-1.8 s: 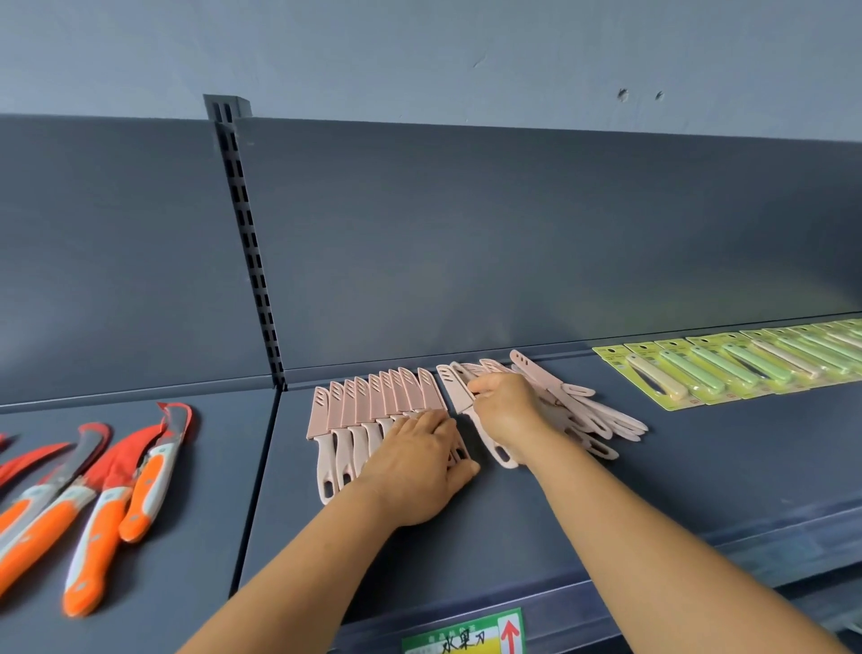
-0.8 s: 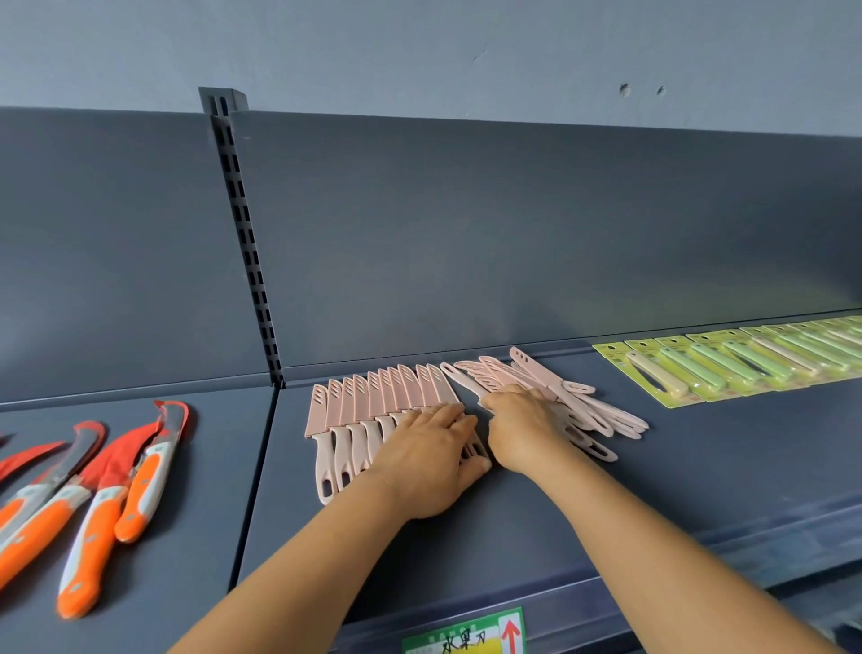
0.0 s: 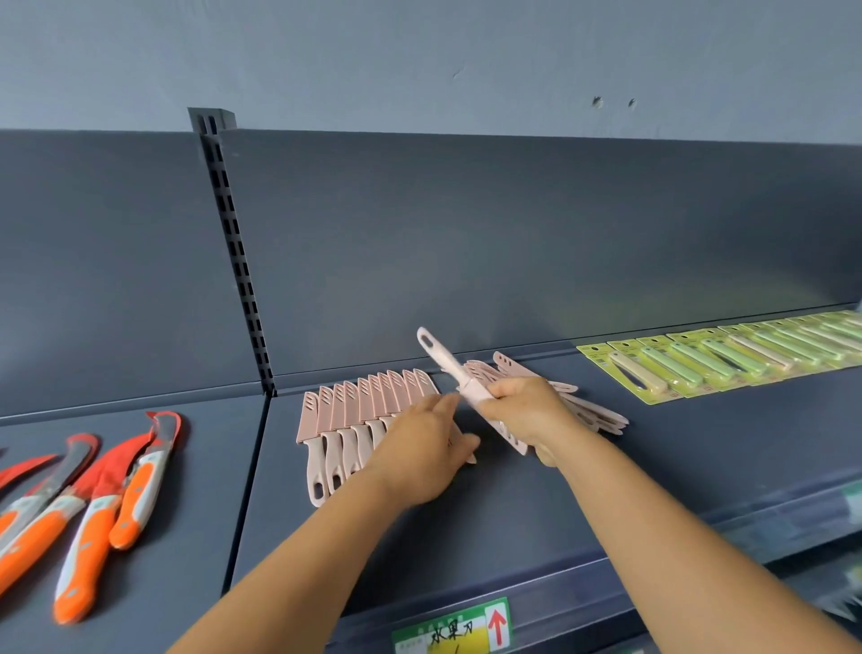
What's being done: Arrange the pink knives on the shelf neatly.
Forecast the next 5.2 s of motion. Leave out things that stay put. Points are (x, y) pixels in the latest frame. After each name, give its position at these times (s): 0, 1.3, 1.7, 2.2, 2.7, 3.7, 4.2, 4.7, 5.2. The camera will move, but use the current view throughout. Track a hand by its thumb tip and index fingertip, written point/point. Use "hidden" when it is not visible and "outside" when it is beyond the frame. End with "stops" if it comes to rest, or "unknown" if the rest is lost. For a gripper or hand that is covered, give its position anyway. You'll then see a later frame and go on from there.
pink sheathed knife: (471, 390) (458, 399) (451, 405) (452, 404) (452, 404) hidden hidden hidden hidden
pink sheathed knife: hidden hidden hidden (511, 407) (486, 396) (467, 403) (467, 403) hidden hidden
pink sheathed knife: hidden hidden hidden hidden hidden (514, 409) (504, 408) (475, 398) (482, 400)
left hand: (477, 429)/(465, 393) (456, 431)/(448, 432) (457, 422)/(451, 413) (480, 431)/(469, 408) (477, 436)/(463, 429) (494, 431)/(481, 402) (494, 434)/(478, 412) (495, 434)/(479, 406) (512, 433)/(495, 403)
right hand: (473, 397)/(469, 400) (466, 406)/(475, 413) (467, 399)/(467, 423) (534, 422)/(508, 396) (504, 398)/(490, 390) (534, 423)/(512, 402) (528, 423)/(494, 407) (484, 403)/(472, 410) (546, 409)/(521, 388)

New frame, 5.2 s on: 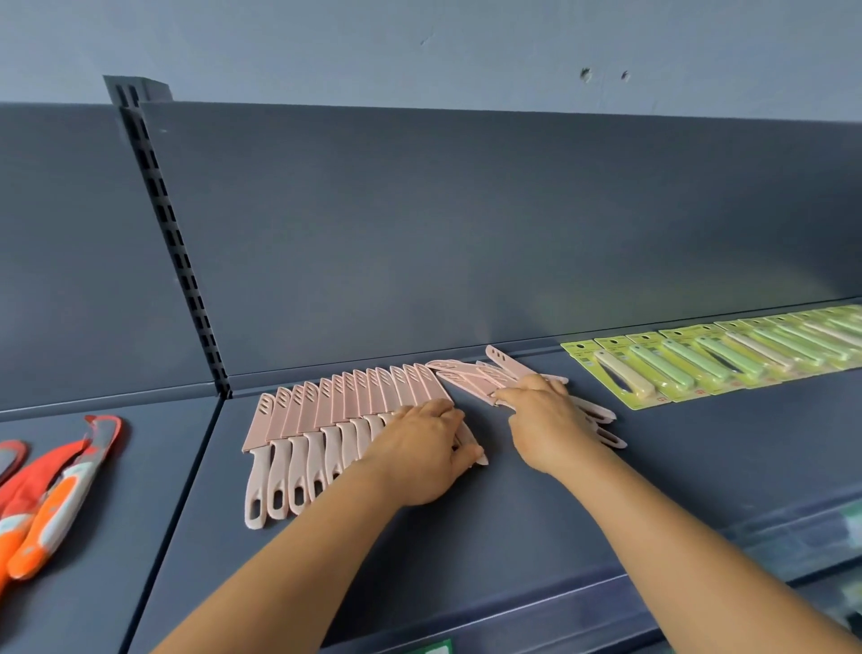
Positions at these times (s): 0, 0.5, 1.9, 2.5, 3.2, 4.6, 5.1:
pink sheathed knife: (490, 398) (446, 403) hidden hidden hidden hidden hidden
pink sheathed knife: hidden (511, 400) (459, 398) (458, 400) (458, 400) hidden hidden
pink sheathed knife: hidden hidden (510, 369) (510, 372) (490, 394) (456, 400) hidden
left hand: (479, 442)/(464, 407) (479, 439)/(462, 411) (466, 431)/(461, 414) (491, 427)/(472, 400) (479, 428)/(461, 423) stops
right hand: (520, 415)/(495, 390) (520, 398)/(508, 383) (476, 406)/(458, 414) (536, 379)/(513, 375) (507, 401)/(484, 394) (498, 413)/(486, 406) (485, 409)/(483, 419)

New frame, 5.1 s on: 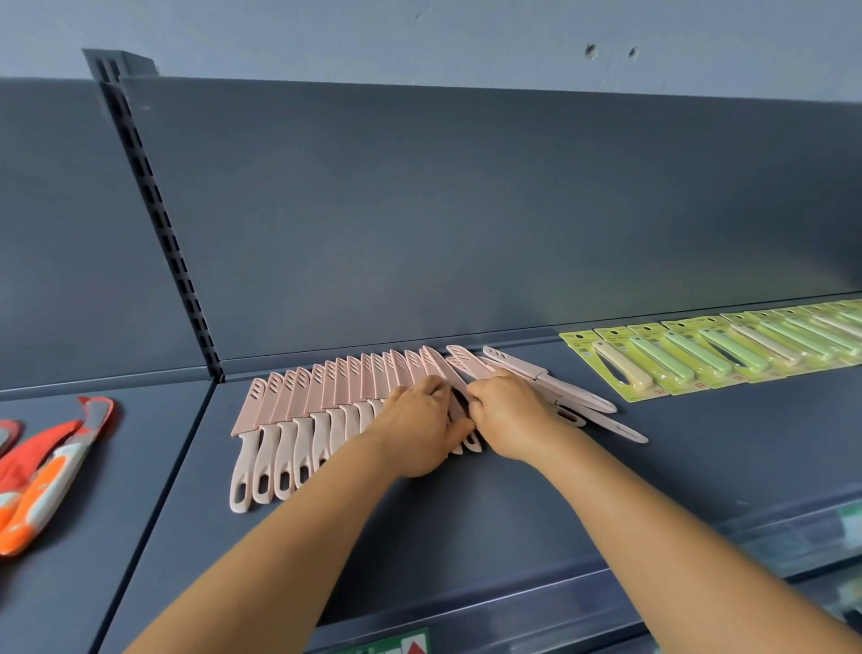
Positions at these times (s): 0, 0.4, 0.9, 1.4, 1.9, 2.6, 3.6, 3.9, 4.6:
pink sheathed knife: (488, 375) (504, 379) (489, 388) (479, 394) (482, 393) hidden hidden hidden hidden
pink sheathed knife: hidden hidden hidden (515, 382) (520, 384) (494, 388) (498, 393) (498, 393) hidden
pink sheathed knife: hidden hidden hidden hidden hidden (584, 391) (573, 387) (571, 394) (510, 385)
left hand: (469, 417)/(451, 396) (486, 412)/(474, 389) (485, 419)/(464, 397) (497, 405)/(479, 377) (501, 414)/(483, 391) (503, 414)/(492, 383) (519, 414)/(501, 393) stops
right hand: (477, 398)/(475, 409) (519, 411)/(501, 382) (511, 396)/(500, 402) (519, 389)/(514, 384) (531, 399)/(519, 374) (506, 382)/(507, 402) (584, 402)/(557, 380) (593, 409)/(563, 386) (518, 386)/(508, 393)

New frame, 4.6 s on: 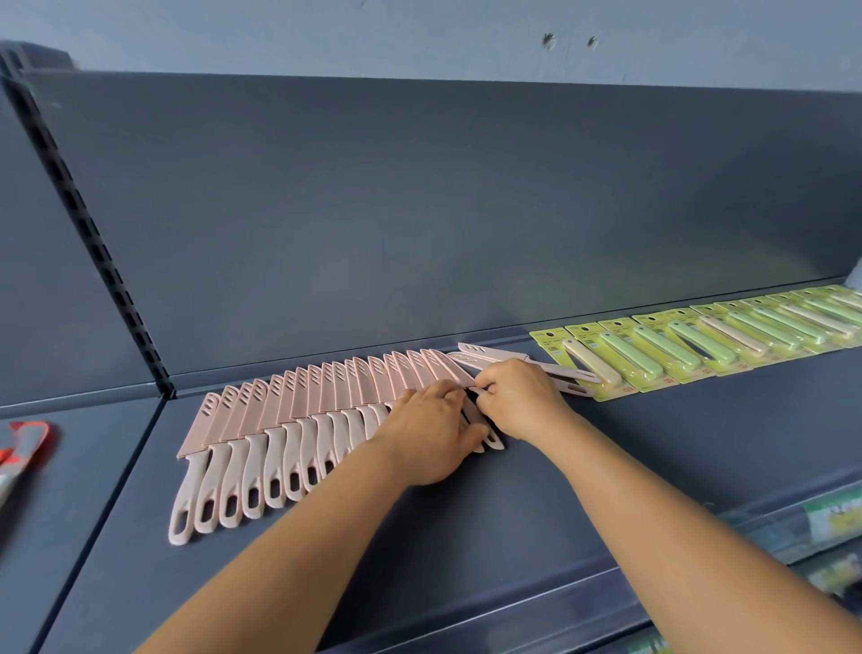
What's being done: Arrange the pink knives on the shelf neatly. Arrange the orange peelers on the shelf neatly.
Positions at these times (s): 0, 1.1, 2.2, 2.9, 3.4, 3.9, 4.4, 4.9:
pink sheathed knife: (515, 372) (504, 387) (491, 391) (491, 391) hidden hidden hidden hidden
pink sheathed knife: (529, 361) (529, 361) (517, 367) (502, 386) (501, 385) (493, 406) hidden hidden
left hand: (485, 422)/(466, 401) (503, 419)/(483, 394) (506, 412)/(491, 384) (507, 411)/(489, 384) (498, 401)/(482, 375) (288, 453)/(280, 398) outside outside
right hand: (484, 390)/(475, 398) (518, 389)/(506, 391) (531, 364)/(521, 360) (509, 384)/(485, 367) (505, 373)/(491, 358) (323, 435)/(324, 384) outside outside

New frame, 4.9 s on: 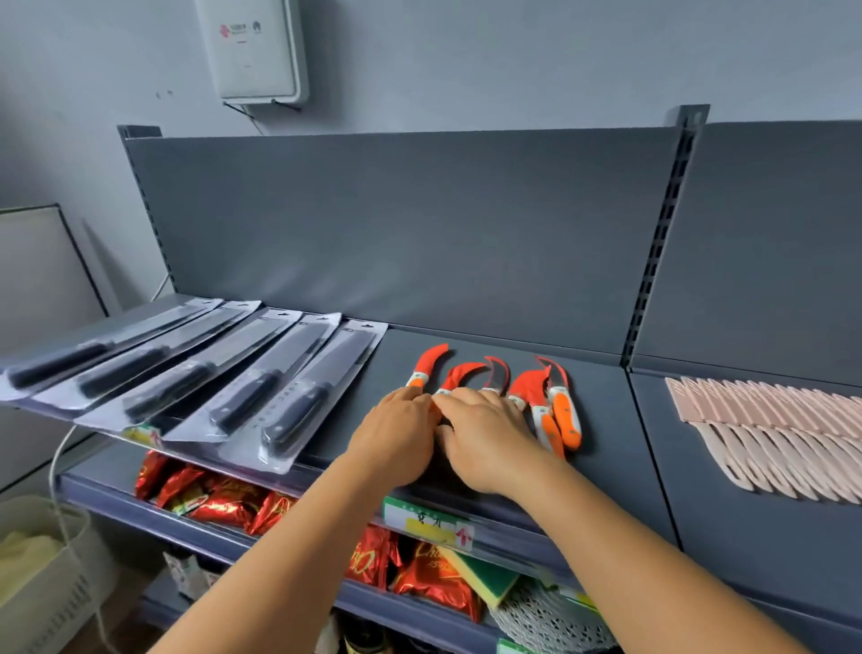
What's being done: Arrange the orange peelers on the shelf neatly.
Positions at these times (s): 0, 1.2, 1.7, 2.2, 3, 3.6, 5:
orange peeler: (446, 388) (458, 383) (474, 386) (460, 389) (465, 380) stops
orange peeler: (516, 402) (516, 402) (516, 402) (516, 402) (516, 402) (531, 394) (534, 387)
orange peeler: (541, 417) (541, 417) (541, 417) (541, 417) (541, 417) (541, 417) (561, 394)
left hand: (430, 412)/(431, 414) (413, 397)/(421, 390) (424, 405)/(423, 406) (426, 410)/(422, 409) (521, 442)/(515, 415) (507, 421)/(504, 398) (524, 421)/(533, 413)
right hand: (438, 418)/(432, 390) (454, 419)/(470, 376) (466, 410)/(467, 370) (447, 429)/(453, 386) (523, 422)/(506, 407) (534, 404)/(531, 389) (557, 433)/(568, 423)

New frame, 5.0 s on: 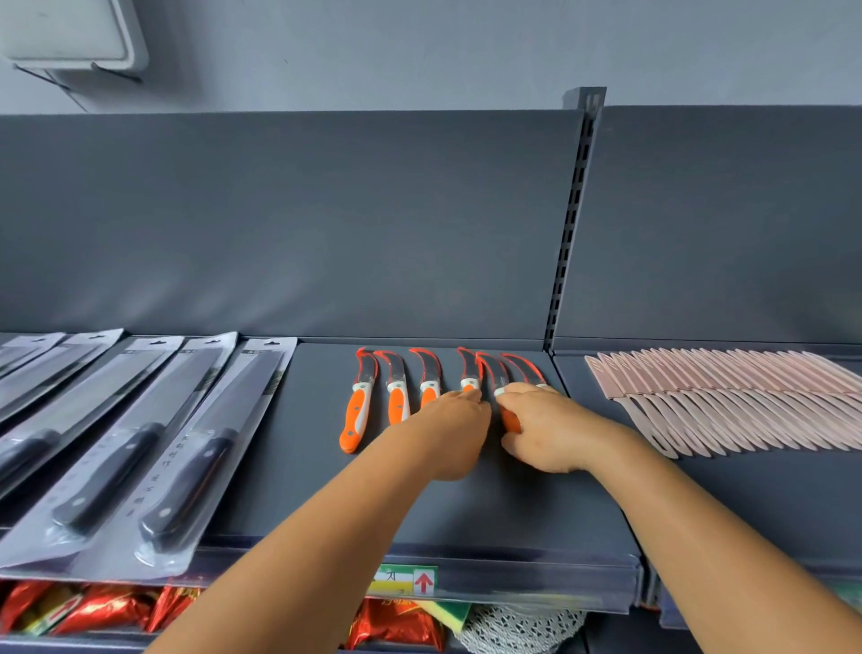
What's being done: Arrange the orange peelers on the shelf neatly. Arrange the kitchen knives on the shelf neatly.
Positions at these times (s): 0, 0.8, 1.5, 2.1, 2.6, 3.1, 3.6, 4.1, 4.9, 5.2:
orange peeler: (502, 398) (500, 390) (490, 391) (473, 398) stops
packaged kitchen knife: (40, 376) (40, 376) (40, 376) (40, 376) (40, 376) outside outside outside stops
packaged kitchen knife: (70, 418) (70, 418) (70, 418) (70, 418) (70, 418) (70, 418) (70, 418) (54, 438) (49, 430) (28, 425)
packaged kitchen knife: (136, 442) (136, 442) (136, 442) (136, 442) (136, 442) (136, 442) (136, 442) (136, 442) (86, 433) (67, 431)
left hand: (467, 431)/(473, 418) (520, 436)/(509, 410) (480, 417)/(476, 388) (3, 460)/(26, 394) outside outside outside outside outside outside
right hand: (501, 437)/(510, 423) (561, 428)/(540, 417) (478, 398)/(477, 384) (31, 448)/(68, 390) outside outside outside outside outside/(77, 425) outside/(57, 421)

